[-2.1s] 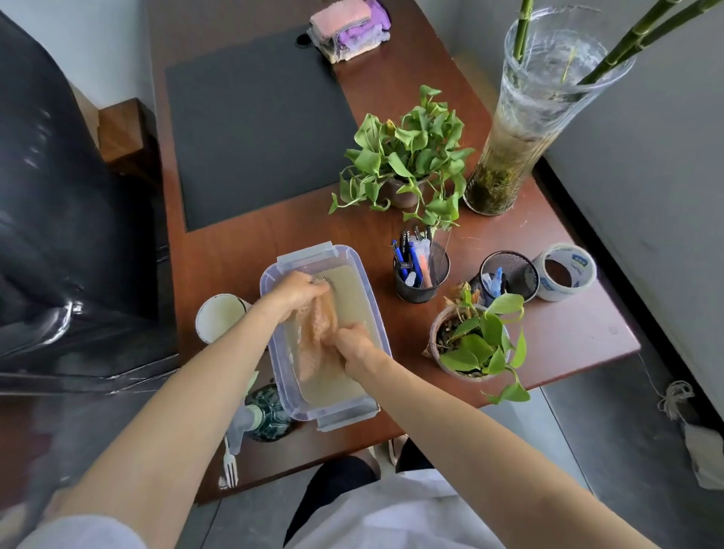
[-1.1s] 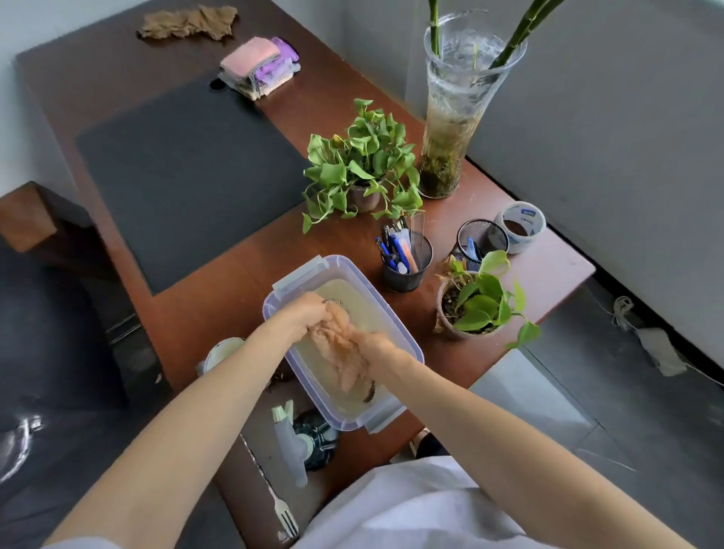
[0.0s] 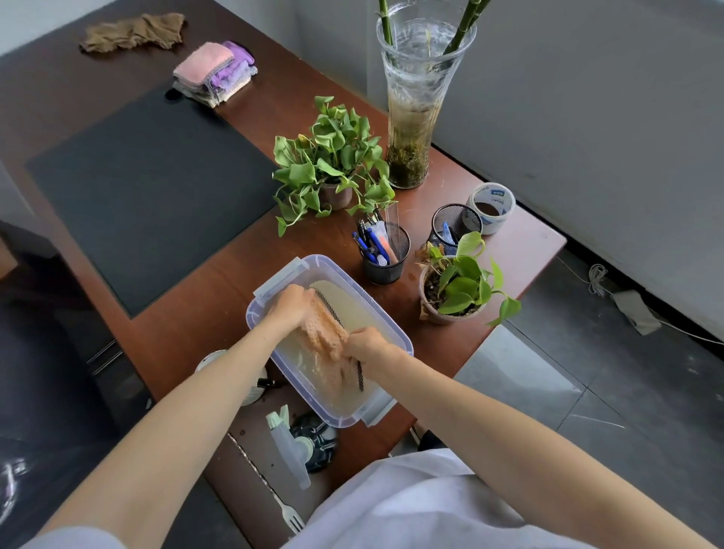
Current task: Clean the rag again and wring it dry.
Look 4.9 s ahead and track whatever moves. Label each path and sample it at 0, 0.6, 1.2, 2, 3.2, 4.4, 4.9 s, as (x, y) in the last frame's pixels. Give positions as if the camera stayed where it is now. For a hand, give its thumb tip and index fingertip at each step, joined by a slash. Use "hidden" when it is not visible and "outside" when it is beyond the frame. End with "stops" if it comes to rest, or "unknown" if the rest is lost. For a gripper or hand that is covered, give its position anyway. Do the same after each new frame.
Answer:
peach textured rag with dark trim: (328, 337) (324, 330) (316, 337) (308, 335) (309, 332) (312, 344) (319, 346)
left hand: (308, 287)/(307, 301) (316, 277)/(324, 296) (320, 299)/(319, 301) (302, 298)/(307, 301) (291, 289)/(310, 295) (313, 317)/(322, 304) (305, 305)/(309, 286)
right hand: (339, 350)/(336, 346) (348, 324)/(343, 328) (338, 323)/(341, 317) (331, 309)/(329, 319) (340, 307)/(336, 332) (325, 319)/(322, 326) (341, 306)/(337, 317)

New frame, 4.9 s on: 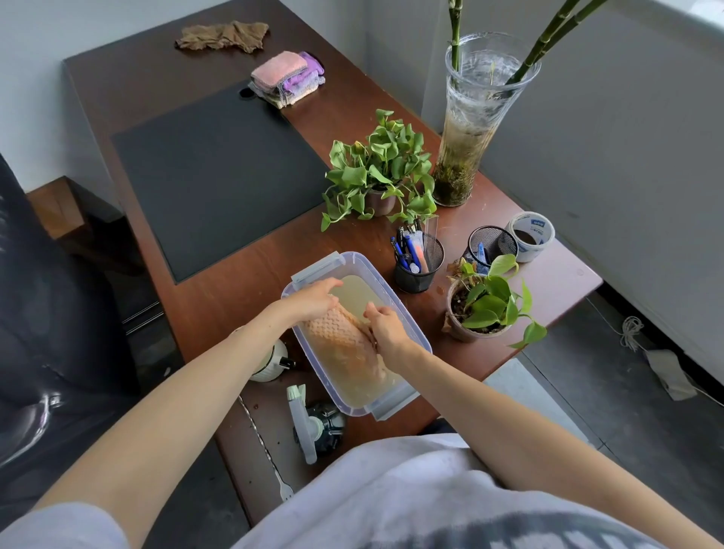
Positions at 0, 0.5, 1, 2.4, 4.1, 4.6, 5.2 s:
peach textured rag with dark trim: (342, 337) (339, 329) (342, 329) (356, 339) (352, 345) (349, 337) (346, 330)
left hand: (335, 297)/(342, 280) (331, 288)/(336, 274) (333, 294)/(341, 279) (347, 292)/(344, 307) (355, 329)/(350, 320) (349, 310)/(356, 304) (343, 245)/(350, 245)
right hand: (369, 304)/(363, 313) (350, 314)/(351, 320) (355, 315)/(359, 323) (374, 331)/(369, 337) (353, 341)/(362, 340) (371, 338)/(366, 334) (318, 303)/(321, 306)

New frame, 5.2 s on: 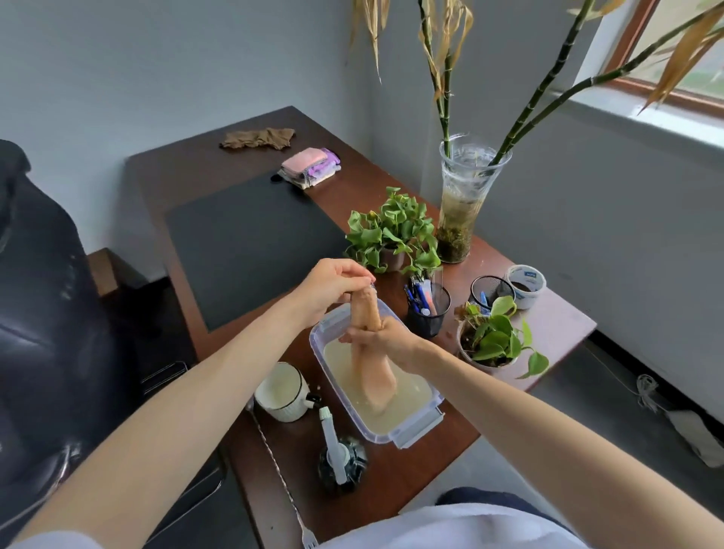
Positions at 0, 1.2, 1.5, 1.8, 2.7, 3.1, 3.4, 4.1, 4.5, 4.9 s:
peach textured rag with dark trim: (371, 357) (399, 357) (396, 353) (383, 338) (372, 342) (392, 361) (396, 363) (383, 357) (380, 365) (379, 358)
left hand: (369, 281)/(375, 282) (368, 358)/(369, 316) (390, 349)/(387, 313) (368, 334)/(380, 316) (358, 314)/(367, 303) (378, 357)/(395, 328) (372, 366)/(396, 318) (378, 349)/(374, 350) (375, 355)/(374, 357) (366, 349)/(369, 351)
right hand: (346, 334)/(347, 339) (370, 335)/(366, 312) (371, 323)/(364, 294) (384, 283)/(378, 288) (372, 359)/(362, 366) (399, 316)/(366, 353) (380, 372)/(380, 367) (384, 357)/(387, 353) stops

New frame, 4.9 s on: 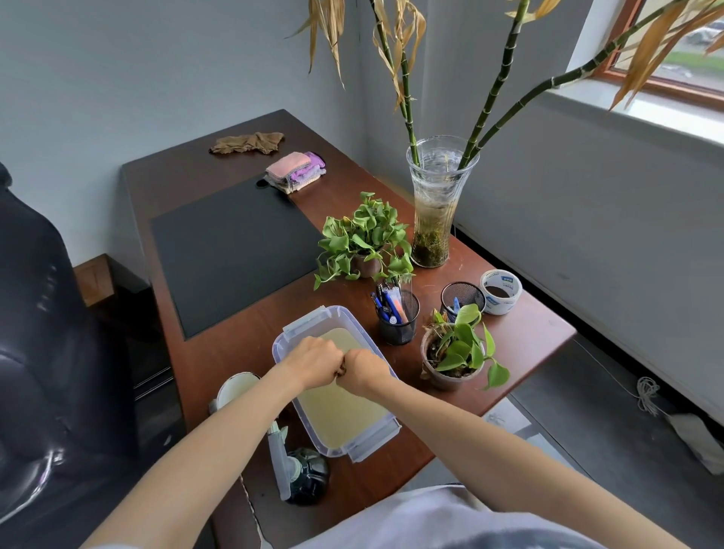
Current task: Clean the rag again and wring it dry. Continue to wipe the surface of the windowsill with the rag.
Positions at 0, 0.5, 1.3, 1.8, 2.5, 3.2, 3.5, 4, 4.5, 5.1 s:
peach textured rag with dark trim: (340, 369) (355, 376) (340, 354) (331, 341) (465, 310) outside outside outside outside outside
left hand: (327, 360)/(331, 361) (331, 344)/(339, 353) (327, 366)/(333, 375) (338, 350)/(338, 349) (454, 313)/(460, 296) outside outside outside outside outside
right hand: (345, 371)/(348, 368) (332, 385)/(342, 377) (351, 372)/(348, 375) (334, 354)/(348, 336) (504, 289)/(498, 300) outside outside outside outside outside

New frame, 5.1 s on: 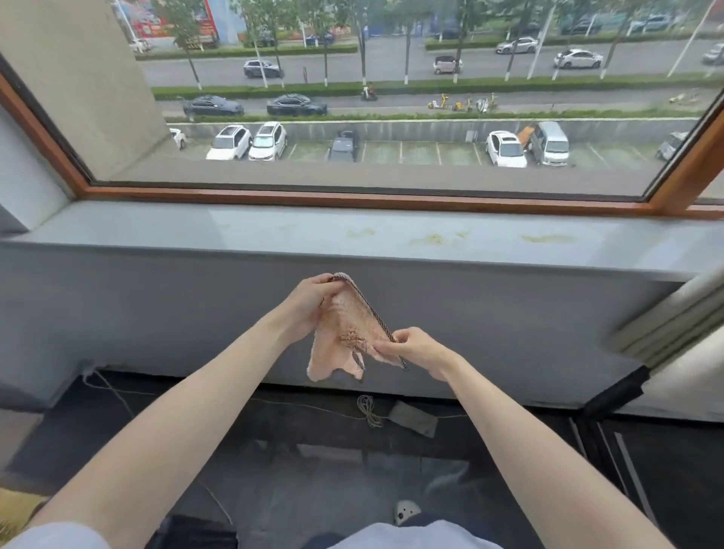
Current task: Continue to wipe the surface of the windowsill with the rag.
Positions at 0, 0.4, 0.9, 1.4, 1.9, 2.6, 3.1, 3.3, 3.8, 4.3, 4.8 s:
peach textured rag with dark trim: (345, 331) (346, 305) (337, 307) (300, 303) (308, 314) (307, 294) (301, 280) (304, 277) (299, 277) (300, 284) (294, 292)
left hand: (348, 288)/(352, 287) (321, 277)/(321, 284) (295, 268)/(300, 272) (257, 273)/(263, 279) (269, 273)/(259, 275) (242, 285)/(252, 278) (246, 269)/(249, 257) (245, 273)/(248, 263) (239, 261)/(243, 263) (291, 253)/(294, 257) (299, 273)/(301, 255)
right hand: (367, 345)/(393, 354) (391, 292)/(393, 304) (365, 272)/(377, 274) (354, 259)/(347, 250) (325, 269)/(338, 254) (354, 262)/(348, 261) (353, 252)/(339, 246) (345, 253)/(344, 247) (332, 239)/(343, 244) (294, 250)/(300, 258) (299, 234)/(294, 258)

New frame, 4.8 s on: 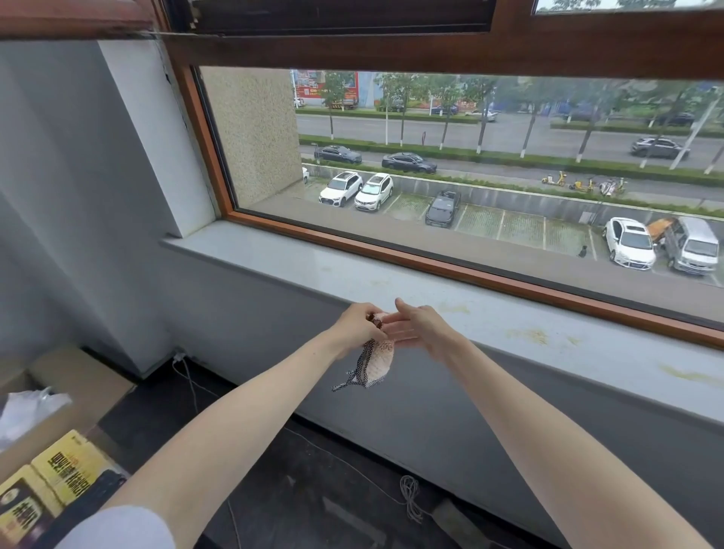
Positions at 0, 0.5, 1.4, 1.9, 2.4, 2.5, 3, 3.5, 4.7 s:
peach textured rag with dark trim: (374, 358) (379, 340) (392, 351) (413, 340) (416, 357) (420, 360) (426, 357) (432, 342) (446, 349)
left hand: (384, 340)/(390, 321) (359, 312)/(372, 295) (370, 357)/(373, 312) (386, 340)/(393, 318) (400, 353)/(397, 335) (405, 346)/(397, 332) (410, 341)/(405, 316) (412, 353)/(406, 345) (411, 349)/(428, 343)
right hand: (395, 302)/(383, 323) (422, 296)/(387, 327) (412, 356)/(407, 315) (435, 337)/(425, 322) (428, 347)/(427, 341) (438, 344)/(436, 342) (447, 366)/(446, 366) (449, 342)/(433, 325) (462, 343)/(458, 339)

